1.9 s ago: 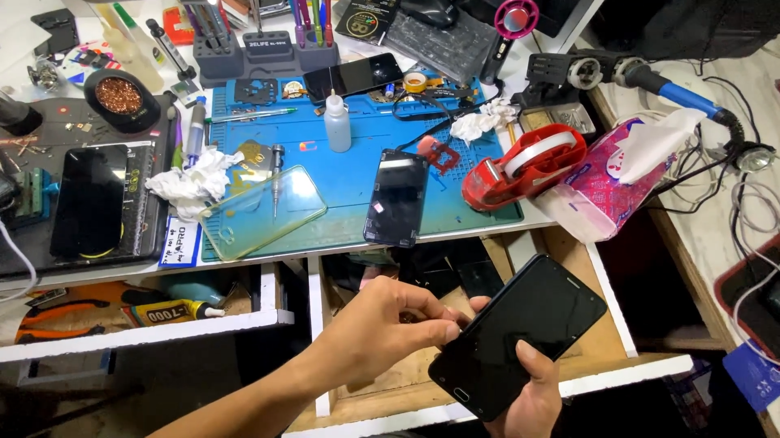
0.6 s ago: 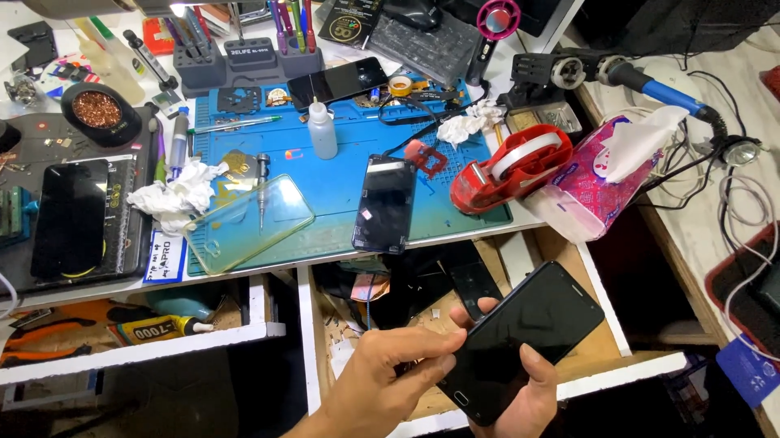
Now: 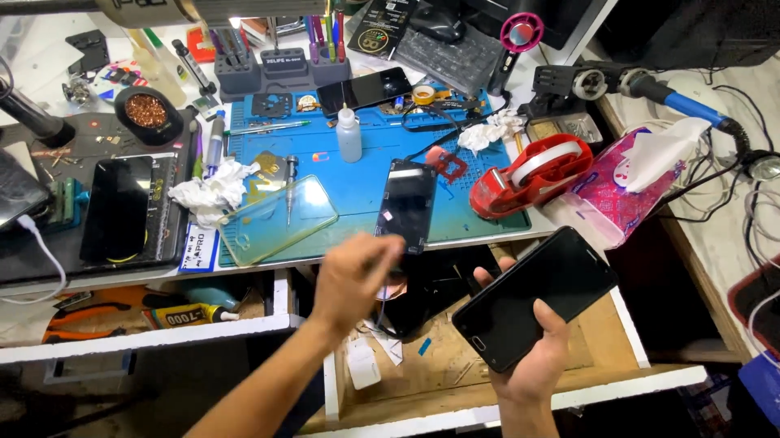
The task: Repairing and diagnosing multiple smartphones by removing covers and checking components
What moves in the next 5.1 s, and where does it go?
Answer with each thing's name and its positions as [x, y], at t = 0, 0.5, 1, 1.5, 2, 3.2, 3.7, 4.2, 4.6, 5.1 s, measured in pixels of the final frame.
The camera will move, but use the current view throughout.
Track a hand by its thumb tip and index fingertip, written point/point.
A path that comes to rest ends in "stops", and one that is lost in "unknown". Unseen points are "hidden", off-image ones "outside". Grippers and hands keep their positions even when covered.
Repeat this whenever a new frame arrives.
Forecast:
black smartphone with stickers on its back: [534, 299] [522, 319] [528, 324] [523, 325] [527, 328] [513, 337] [504, 345] [516, 322] [487, 273] [430, 283]
left hand: [397, 254]/[403, 253] [387, 213]/[372, 224] [365, 189]/[357, 192] [362, 206]/[356, 206] [359, 202]/[357, 203] [486, 328]/[468, 348] [486, 333]/[445, 327] [473, 316]/[461, 323] [427, 298]/[431, 285] [376, 253]/[358, 277]
right hand: [538, 309]/[518, 266] [532, 318]/[517, 279] [538, 323]/[523, 284] [532, 325]/[514, 287] [536, 326]/[519, 289] [526, 333]/[497, 312] [512, 336]/[470, 295] [533, 319]/[497, 283] [490, 286]/[463, 252] [558, 270]/[449, 290]

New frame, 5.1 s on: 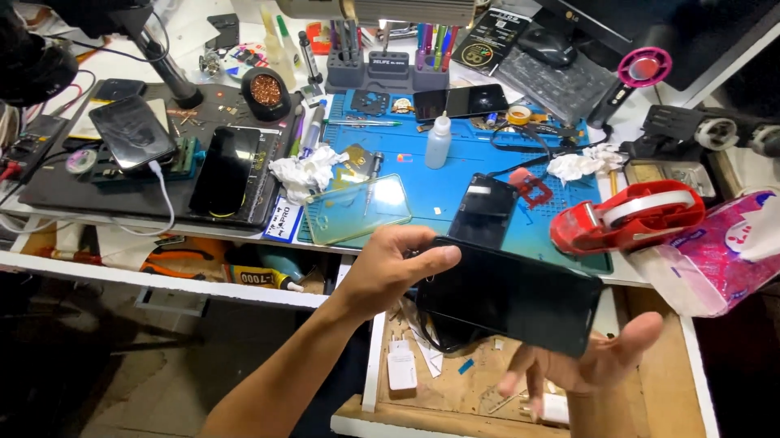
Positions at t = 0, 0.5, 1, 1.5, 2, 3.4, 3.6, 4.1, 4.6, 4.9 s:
black smartphone with stickers on its back: [507, 296] [577, 256] [586, 250] [483, 270] [341, 252] [240, 260] [225, 291] [285, 258] [376, 253] [370, 260]
clear yellowed phone case: [357, 209] [357, 209] [357, 209] [357, 209] [357, 209] [357, 209] [350, 210] [410, 214] [477, 281] [507, 265]
left hand: [458, 254]/[434, 273] [432, 298]/[459, 296] [484, 388]/[490, 388] [454, 299]/[456, 265] [333, 255]/[337, 234] [228, 290]/[239, 256] [208, 311]/[204, 293] [260, 267]/[242, 239] [359, 207]/[389, 217] [359, 222]/[394, 206]
right hand: [649, 316]/[521, 308] [596, 281]/[552, 245] [600, 277]/[562, 239] [506, 293]/[498, 265] [394, 211]/[384, 180] [361, 206]/[345, 175] [367, 185]/[356, 188] [436, 198]/[441, 202] [488, 270]/[476, 251] [542, 253]/[498, 207]

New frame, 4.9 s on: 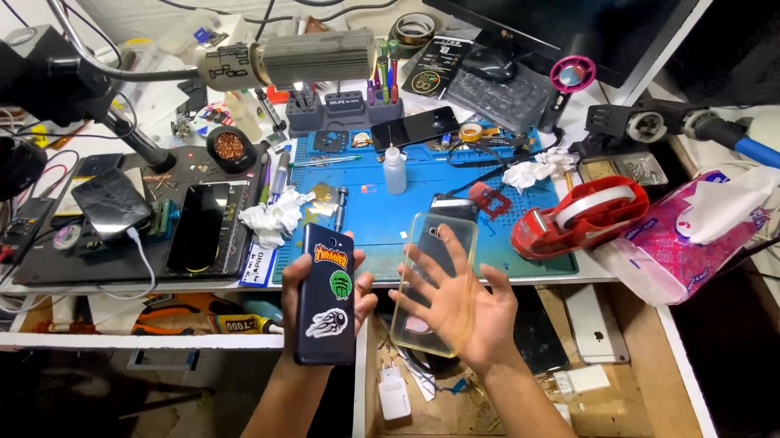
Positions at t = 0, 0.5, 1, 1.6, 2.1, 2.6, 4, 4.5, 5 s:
black smartphone with stickers on its back: [327, 294] [437, 244] [413, 246] [432, 307] [451, 277] [481, 279] outside hidden hidden
clear yellowed phone case: [434, 285] [442, 299] [440, 291] [471, 277] [456, 279] [483, 281] outside hidden hidden
left hand: [310, 260]/[346, 239] [475, 242]/[408, 173] [441, 274]/[426, 234] [438, 356]/[419, 260] [461, 316]/[429, 236] [426, 313]/[407, 267] outside/[509, 414] [475, 361]/[483, 333] [465, 282]/[433, 207]
right hand: [479, 266]/[439, 228] [428, 294]/[438, 240] [412, 301]/[424, 239] [518, 286]/[478, 231] [462, 290]/[436, 248] [501, 281]/[466, 228] outside unknown

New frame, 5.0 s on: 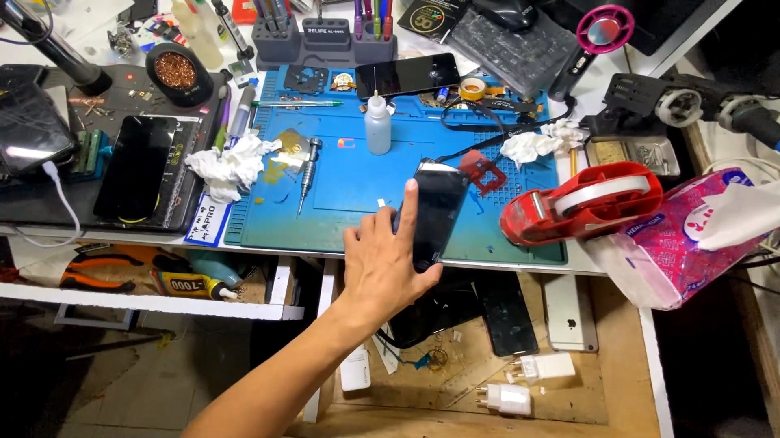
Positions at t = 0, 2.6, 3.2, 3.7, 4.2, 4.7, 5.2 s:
blue-edged smartphone: [431, 214] [393, 230] [390, 222] [597, 241] [514, 266] [379, 319] [416, 323]
left hand: [437, 269]/[409, 182] [396, 286]/[358, 205] [394, 275]/[339, 180] [326, 266]/[247, 190] [341, 283]/[334, 229] [365, 311]/[364, 277] [337, 275]/[348, 251]
right hand: outside/[767, 144] [742, 293]/[706, 279] [422, 218]/[418, 208] [620, 261]/[587, 216] [557, 252]/[502, 248] [393, 296]/[385, 266] [427, 292]/[407, 242]

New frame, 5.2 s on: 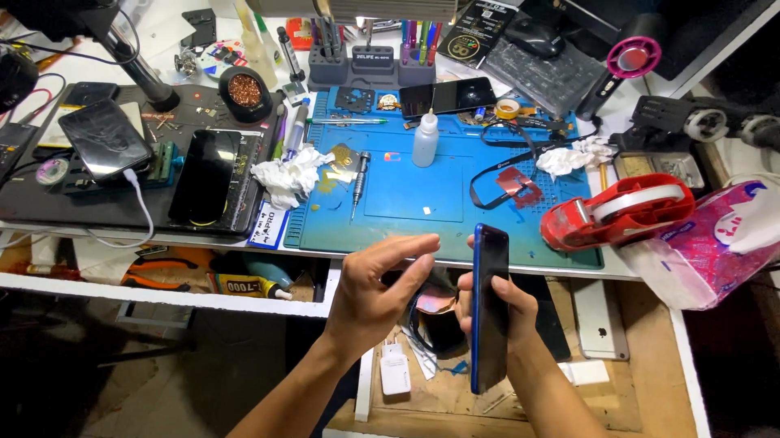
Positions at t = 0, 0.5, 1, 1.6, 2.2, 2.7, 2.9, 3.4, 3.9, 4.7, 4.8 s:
blue-edged smartphone: [490, 308] [464, 291] [452, 292] [452, 292] [453, 292] [452, 291] [454, 291] [460, 287] [486, 278] [481, 290] [483, 296]
left hand: [430, 260]/[440, 238] [443, 256]/[443, 235] [432, 240]/[433, 237] [439, 235]/[442, 232] [441, 231]/[444, 234] [441, 228]/[443, 235] [444, 229]/[445, 234] [452, 229]/[455, 232] [475, 220]/[477, 224] [459, 228]/[458, 233] [464, 233]/[463, 240]
right hand: [494, 282]/[472, 238] [465, 271]/[457, 248] [444, 277]/[442, 259] [445, 274]/[444, 258] [447, 272]/[444, 253] [445, 272]/[444, 258] [447, 271]/[446, 254] [449, 270]/[455, 265] [479, 256]/[483, 246] [466, 265]/[466, 238] [477, 271]/[470, 245]

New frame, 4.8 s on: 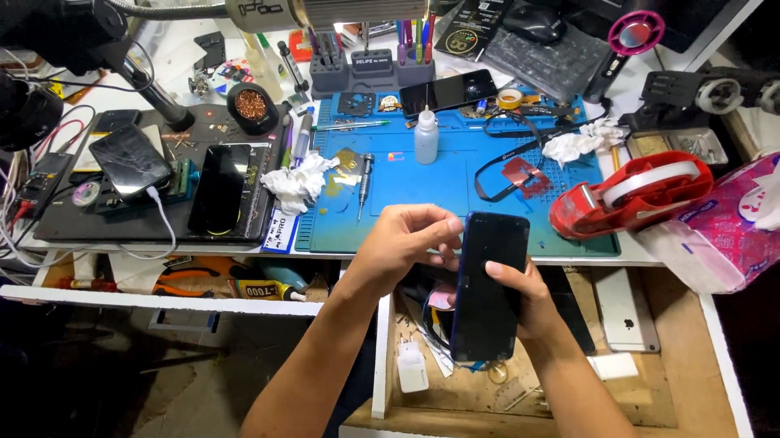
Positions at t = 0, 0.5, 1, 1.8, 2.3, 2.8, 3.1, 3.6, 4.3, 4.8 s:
blue-edged smartphone: [490, 286] [518, 314] [519, 296] [557, 254] [555, 256] [513, 275] [520, 290] [543, 270] [566, 253] [567, 258]
small piece of clear tape: hidden [494, 243] [458, 232] hidden hidden hidden hidden hidden [400, 252] [400, 252]
left hand: [465, 224]/[465, 231] [485, 242]/[488, 253] [459, 229]/[468, 231] [500, 365]/[505, 363] [487, 352]/[488, 341] [488, 221]/[486, 212] [473, 222]/[476, 228] [392, 245]/[387, 252] [474, 354]/[478, 361] [482, 372]/[483, 372]
right hand: [482, 262]/[474, 236] [522, 281]/[491, 286] [527, 266]/[499, 227] [576, 239]/[535, 216] [575, 239]/[530, 217] [507, 263]/[497, 233] [526, 271]/[505, 235] [564, 244]/[522, 226] [595, 240]/[562, 213] [590, 233]/[544, 218]

